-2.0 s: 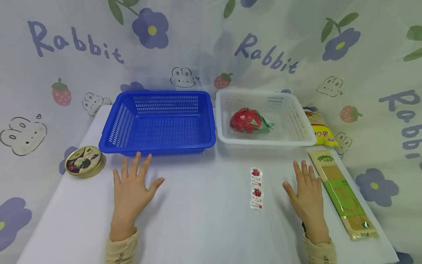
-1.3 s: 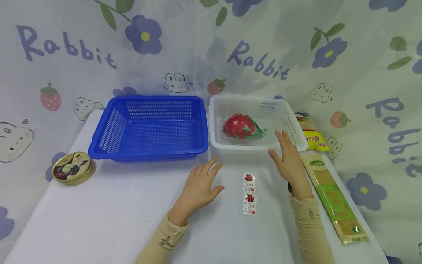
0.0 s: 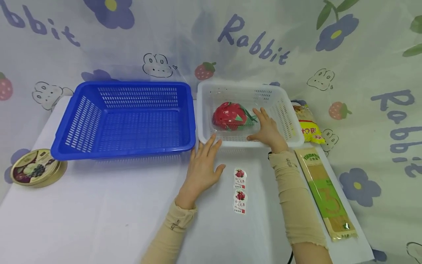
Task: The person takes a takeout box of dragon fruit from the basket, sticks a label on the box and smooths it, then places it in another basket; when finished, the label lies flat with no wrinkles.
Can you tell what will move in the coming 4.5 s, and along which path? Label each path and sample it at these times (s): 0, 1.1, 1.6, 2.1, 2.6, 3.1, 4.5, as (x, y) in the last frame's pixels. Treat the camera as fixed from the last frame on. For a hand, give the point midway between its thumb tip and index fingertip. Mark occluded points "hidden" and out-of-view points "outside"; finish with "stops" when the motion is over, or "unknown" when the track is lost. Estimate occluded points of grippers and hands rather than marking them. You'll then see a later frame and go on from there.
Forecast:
clear plastic box of dragon fruit: (236, 117) (234, 116) (233, 114) (238, 108) (236, 106) (245, 104) (189, 175)
left hand: (219, 154) (217, 154) (217, 153) (217, 153) (217, 153) (217, 153) (147, 173)
right hand: (248, 123) (246, 120) (249, 116) (252, 103) (252, 101) (262, 102) (213, 202)

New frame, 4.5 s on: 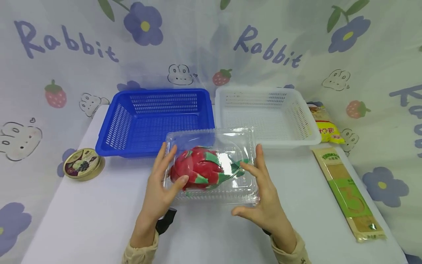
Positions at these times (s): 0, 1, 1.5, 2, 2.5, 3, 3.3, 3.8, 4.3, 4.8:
clear plastic box of dragon fruit: (212, 166) (204, 196) stops
dragon fruit label sticker: (256, 175) (256, 175) (256, 175) (256, 175) (256, 175) (260, 174) (254, 167) (239, 171) (223, 184) (215, 192)
label backing strip with sticker: (253, 183) (253, 183) (253, 183) (253, 183) (257, 186) (256, 186) (256, 185) (238, 195) (219, 199) (215, 203)
left hand: (177, 163) (181, 197) (182, 197) (181, 197) (180, 196) (180, 197) (181, 197) (199, 204) (208, 202) (205, 202)
right hand: (234, 185) (223, 201) (242, 184) (261, 171) (262, 176) (259, 186) (258, 182) (240, 188) (219, 195) (209, 203)

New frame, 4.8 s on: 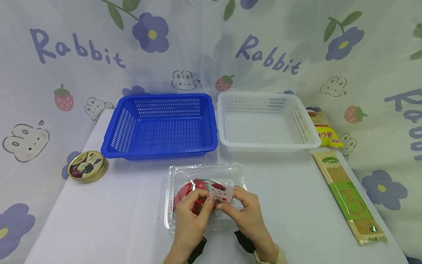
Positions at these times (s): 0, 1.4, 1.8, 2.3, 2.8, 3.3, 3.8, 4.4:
dragon fruit label sticker: (220, 191) (214, 196) (212, 196) stops
label backing strip with sticker: (222, 199) (267, 178) stops
left hand: (210, 201) (205, 208) (205, 207) (207, 208) (198, 209) (200, 202) (201, 193) (196, 195)
right hand: (214, 203) (266, 176) (268, 177) (270, 176) (248, 184) (211, 204) (208, 195) (217, 194)

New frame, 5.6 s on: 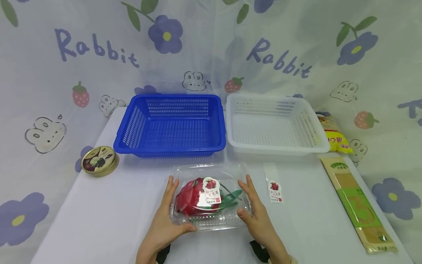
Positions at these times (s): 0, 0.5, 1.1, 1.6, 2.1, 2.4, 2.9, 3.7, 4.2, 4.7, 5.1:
clear plastic box of dragon fruit: (210, 197) (196, 187) (189, 169) (182, 150) (174, 137) (175, 127) (172, 111) (184, 109) (186, 113) (187, 112) (185, 115)
dragon fruit label sticker: (212, 191) (197, 179) (190, 159) (183, 142) (175, 125) (178, 115) (173, 100) (187, 95) (188, 101) stops
left hand: (183, 205) (169, 199) (164, 194) (153, 174) (142, 153) (146, 140) (143, 117) (160, 104) (164, 107) (165, 107) (164, 110)
right hand: (233, 195) (222, 189) (217, 156) (212, 141) (205, 132) (209, 126) (200, 133) (193, 155) (200, 158) (204, 158) (205, 159)

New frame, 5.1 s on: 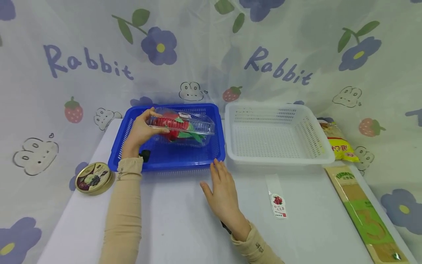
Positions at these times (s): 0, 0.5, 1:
clear plastic box of dragon fruit: (181, 127) (178, 130) (180, 135)
dragon fruit label sticker: (185, 115) (179, 119) (179, 129)
left hand: (159, 122) (152, 123) (151, 132)

